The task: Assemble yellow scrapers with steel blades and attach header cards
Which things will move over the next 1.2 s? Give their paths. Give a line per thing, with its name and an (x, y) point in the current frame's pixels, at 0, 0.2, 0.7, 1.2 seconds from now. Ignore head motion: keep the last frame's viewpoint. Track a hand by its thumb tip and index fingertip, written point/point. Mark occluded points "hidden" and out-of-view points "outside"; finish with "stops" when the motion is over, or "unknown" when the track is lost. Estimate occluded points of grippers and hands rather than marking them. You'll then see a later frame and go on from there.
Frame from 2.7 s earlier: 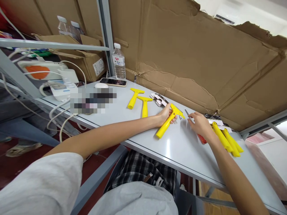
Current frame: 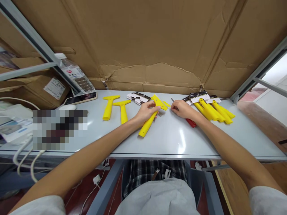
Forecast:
steel scraper blade: (170, 107) (167, 106) (163, 103) (164, 103)
right hand: (173, 109)/(171, 110) (172, 107)/(171, 108) (167, 109)/(165, 110) (164, 110)/(168, 106)

